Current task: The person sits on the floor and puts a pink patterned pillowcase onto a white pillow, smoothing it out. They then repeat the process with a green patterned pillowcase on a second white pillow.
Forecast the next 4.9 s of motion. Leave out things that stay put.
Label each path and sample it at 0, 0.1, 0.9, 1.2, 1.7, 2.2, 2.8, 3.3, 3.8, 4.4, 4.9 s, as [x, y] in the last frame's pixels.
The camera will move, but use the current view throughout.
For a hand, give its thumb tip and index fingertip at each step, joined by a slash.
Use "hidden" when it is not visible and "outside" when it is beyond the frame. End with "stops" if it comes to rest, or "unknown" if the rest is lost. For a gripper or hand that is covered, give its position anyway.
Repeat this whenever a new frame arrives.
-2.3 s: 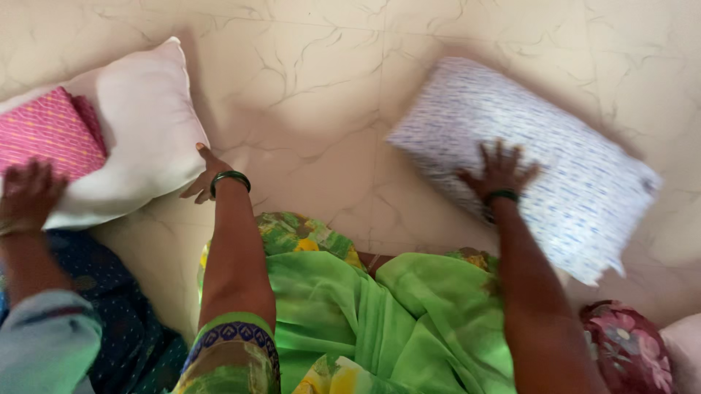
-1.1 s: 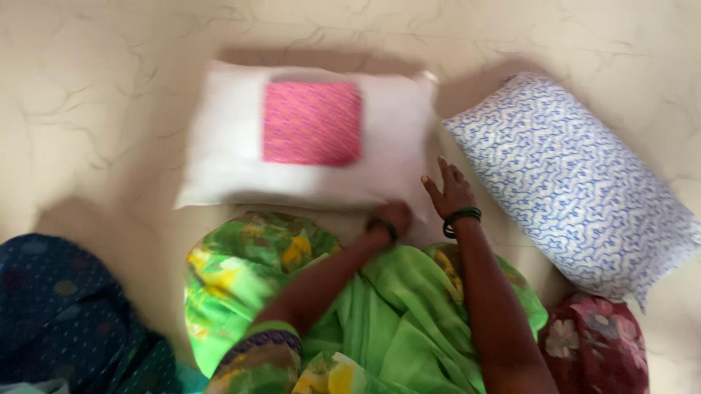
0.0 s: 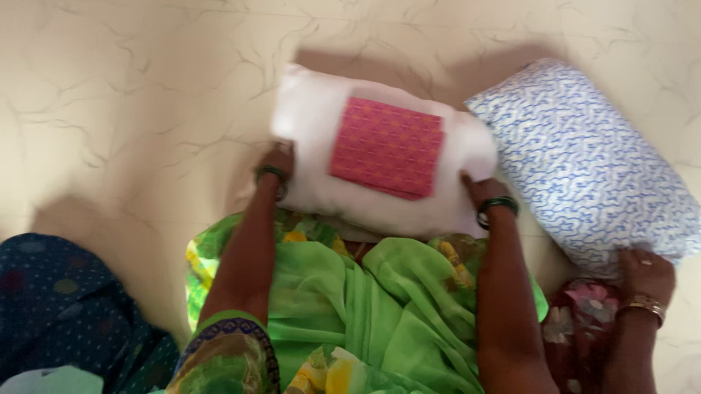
white pillow: [383, 155] [396, 158] [428, 166] stops
pink patterned pillowcase: [388, 148] [402, 153] [404, 162] [394, 159] [383, 165] [381, 164] [376, 165] [372, 168] [374, 168] [377, 191] [379, 191]
left hand: [293, 142]/[281, 146] [307, 152]/[294, 155] [316, 156]/[344, 171] [317, 160]/[322, 159] [308, 154]/[291, 136] [300, 150]/[283, 148] [320, 191]/[326, 178] [281, 177]/[287, 167] [292, 201]/[305, 196] [307, 191]/[289, 205] [310, 242]/[303, 210]
right hand: [462, 173]/[476, 195] [475, 172]/[491, 193] [338, 228]/[339, 211] [432, 165]/[457, 150] [453, 170]/[480, 151] [451, 162]/[466, 153] [390, 173]/[404, 139] [468, 169]/[466, 161] [432, 172]/[440, 140] [436, 208]/[437, 216] [436, 223]/[449, 183]

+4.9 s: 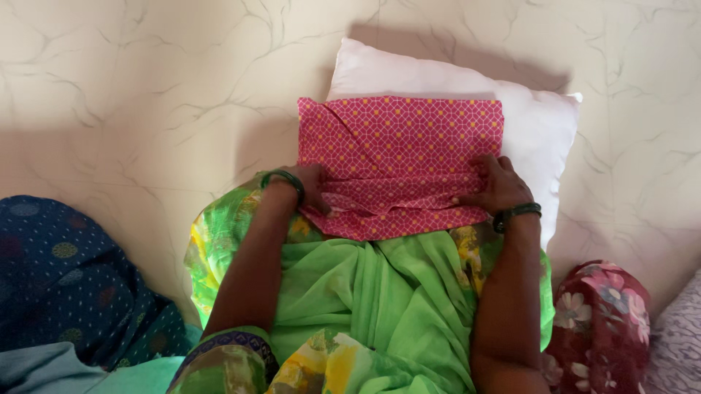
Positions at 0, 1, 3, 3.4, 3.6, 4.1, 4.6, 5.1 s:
white pillow: [450, 137] [450, 137] [450, 137] [450, 137] [450, 137] [486, 127] [502, 134] [510, 152]
pink patterned pillowcase: [400, 164] [400, 163] [440, 105] [254, 43] [220, 44] [217, 47] stops
left hand: [325, 215]/[317, 180] [401, 221]/[406, 173] [290, 118]/[286, 116] [246, 130]/[241, 129] [256, 135]/[242, 134] [288, 139]/[267, 127] [300, 137]/[289, 127] [370, 173]/[361, 151]
right hand: [459, 201]/[476, 159] [421, 196]/[411, 182] unknown

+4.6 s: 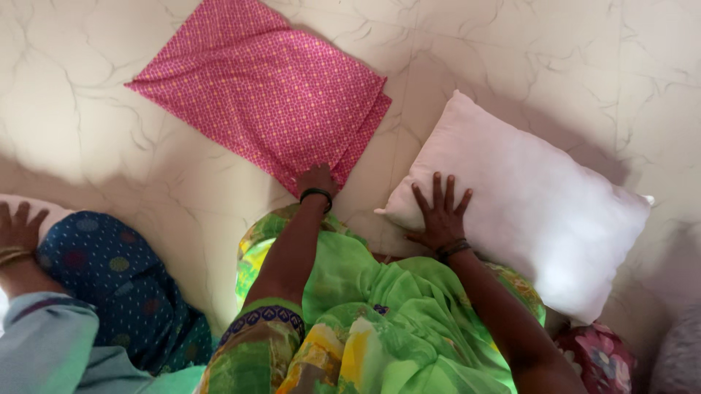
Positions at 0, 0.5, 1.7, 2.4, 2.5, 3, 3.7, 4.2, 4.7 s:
white pillow: [519, 202] [523, 215] [507, 208] [485, 193] [472, 194] [457, 190] [449, 190] [452, 187] [470, 182]
pink patterned pillowcase: [265, 94] [267, 97] [268, 94] [268, 94] [270, 90] [271, 91] [268, 92] [276, 98] [318, 117]
left hand: [333, 180]/[324, 169] [396, 220]/[386, 195] [335, 176]/[322, 158] [317, 157]/[315, 158] [317, 157]/[316, 156] [336, 152]/[327, 155] [333, 138]/[330, 146] [355, 175]/[354, 153] [405, 216]/[400, 206]
right hand: [406, 237]/[419, 182] [437, 198]/[456, 137] [427, 202]/[433, 151] [418, 197]/[404, 158] [407, 201]/[386, 166] [385, 173]/[375, 140] [367, 217]/[347, 180] [367, 184]/[369, 161] [377, 169]/[385, 146]

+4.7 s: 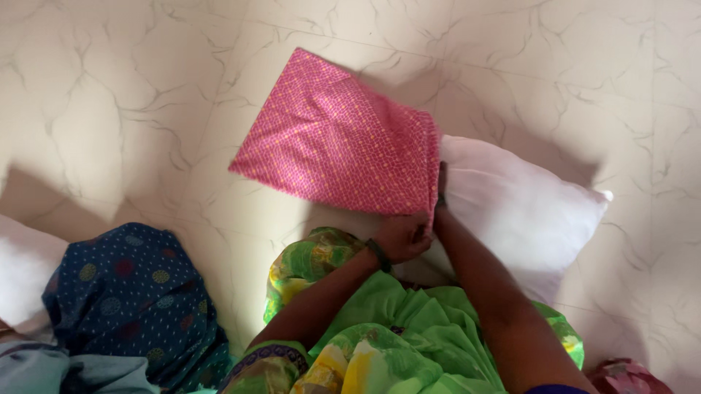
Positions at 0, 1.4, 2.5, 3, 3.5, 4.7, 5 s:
white pillow: [493, 208] [511, 263] [512, 240] [485, 203] [480, 185] [482, 253] [472, 249]
pink patterned pillowcase: [342, 140] [322, 162] [380, 178] [379, 148] [374, 142] [393, 182] [380, 179]
left hand: [425, 241]/[420, 230] [442, 187]/[435, 174] [476, 232]/[479, 218] [394, 219]/[383, 210] [395, 219]/[378, 205] [439, 287]/[430, 286] [426, 296]/[413, 290]
right hand: [398, 192]/[406, 170] [437, 278]/[437, 235] [461, 216]/[470, 204] [455, 237]/[485, 200] [484, 224]/[472, 190] [504, 188]/[529, 180] [481, 209]/[506, 203]

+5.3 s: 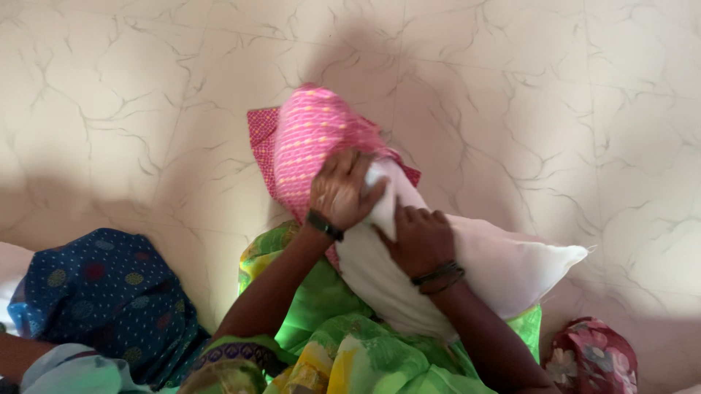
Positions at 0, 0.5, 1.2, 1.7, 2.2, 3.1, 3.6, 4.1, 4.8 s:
white pillow: [411, 241] [442, 253] [437, 234] [443, 221] [456, 227] [421, 242] [403, 277] [489, 279] [429, 274]
pink patterned pillowcase: [312, 153] [346, 178] [381, 147] [382, 143] [342, 197] [334, 193] [330, 169] [357, 180] [391, 173]
left hand: [384, 184]/[371, 153] [453, 264]/[445, 261] [367, 227]/[366, 214] [375, 232]/[365, 222] [449, 292]/[426, 293] [402, 255]/[391, 243] [424, 219]/[405, 184] [468, 292]/[460, 284] [362, 251]/[356, 233]
right hand: [376, 229]/[399, 196] [411, 229]/[419, 232] [447, 208]/[465, 194] [415, 239]/[425, 221] [415, 241]/[420, 228] [438, 203]/[444, 205] [408, 269]/[415, 251] [436, 263]/[447, 260] [440, 245]/[457, 223]

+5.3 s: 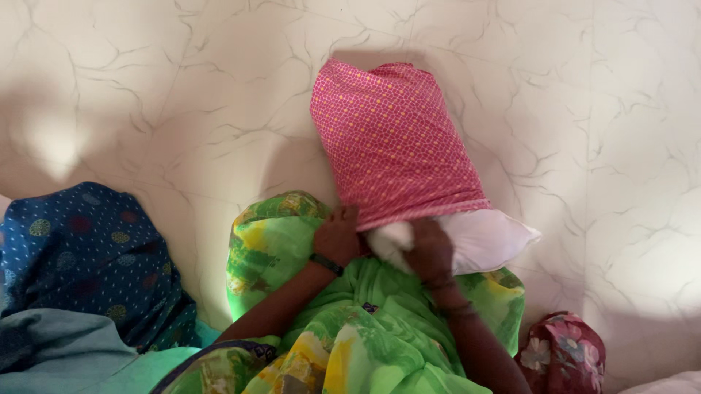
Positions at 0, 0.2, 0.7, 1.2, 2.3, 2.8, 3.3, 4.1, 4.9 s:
white pillow: [438, 235] [436, 225] [464, 250] [462, 228] [375, 261] [400, 262] [417, 263] [483, 275] hidden
pink patterned pillowcase: [391, 144] [402, 139] [375, 179] [352, 172] [334, 145] [359, 161] [423, 165] [438, 166] [381, 178]
left hand: [358, 230]/[354, 210] [379, 238]/[369, 224] [403, 309]/[398, 302] [385, 295]/[373, 294] [408, 218]/[394, 159] [422, 284]/[432, 271] [397, 249]/[404, 223] [404, 242]/[392, 233] [421, 304]/[403, 305]
right hand: [402, 243]/[413, 220] [450, 220]/[468, 205] [375, 255]/[376, 235] [404, 259]/[400, 243] [363, 274]/[374, 242] [385, 235]/[424, 233] [455, 240]/[470, 235] [412, 236]/[432, 212] [379, 223]/[387, 202]

